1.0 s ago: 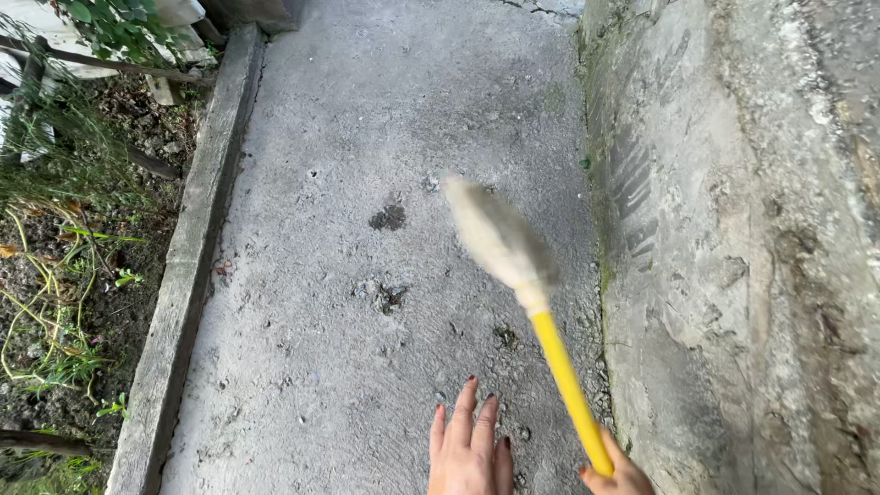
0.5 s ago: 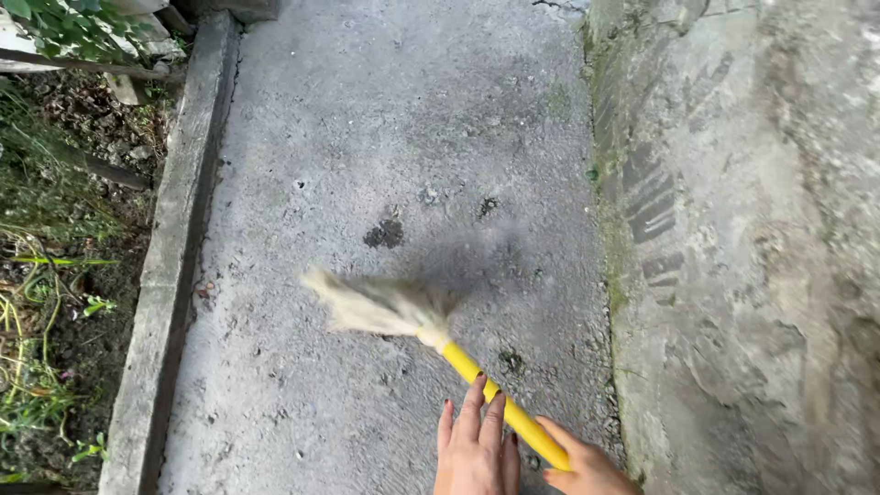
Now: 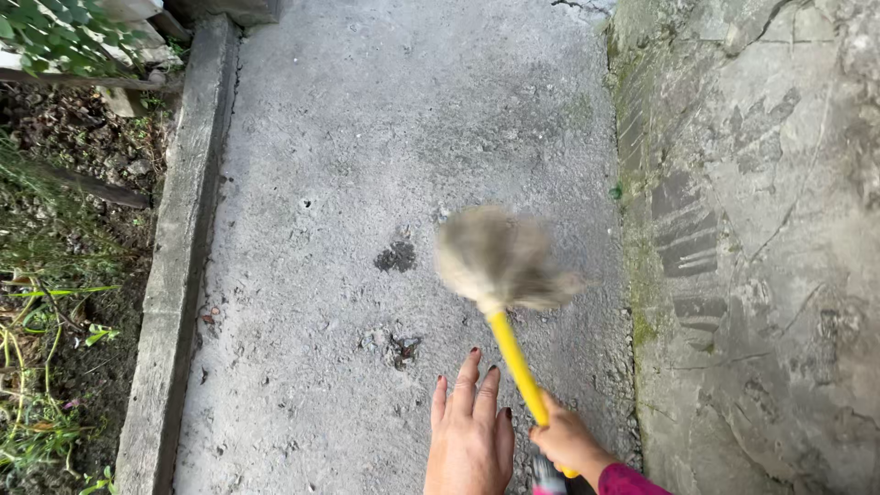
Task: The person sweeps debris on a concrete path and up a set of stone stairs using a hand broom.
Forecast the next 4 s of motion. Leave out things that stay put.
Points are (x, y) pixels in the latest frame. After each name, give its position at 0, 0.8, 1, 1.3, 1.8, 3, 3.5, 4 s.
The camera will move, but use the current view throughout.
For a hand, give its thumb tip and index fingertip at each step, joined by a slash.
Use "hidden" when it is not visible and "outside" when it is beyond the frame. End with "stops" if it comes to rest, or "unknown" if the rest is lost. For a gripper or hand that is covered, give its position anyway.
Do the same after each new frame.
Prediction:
hand broom with yellow handle: (494, 305) (452, 249) (482, 194) (572, 161) (540, 108) (426, 51) outside outside
left hand: (504, 419)/(490, 372) (525, 266)/(508, 230) (514, 233)/(495, 198) (513, 206)/(495, 172) (504, 125)/(489, 94) outside outside outside
right hand: (536, 428)/(541, 389) (540, 350)/(528, 301) (592, 316)/(593, 280) (570, 255)/(579, 250) (605, 224)/(616, 191) (514, 91)/(502, 77) (530, 19)/(536, 19) outside

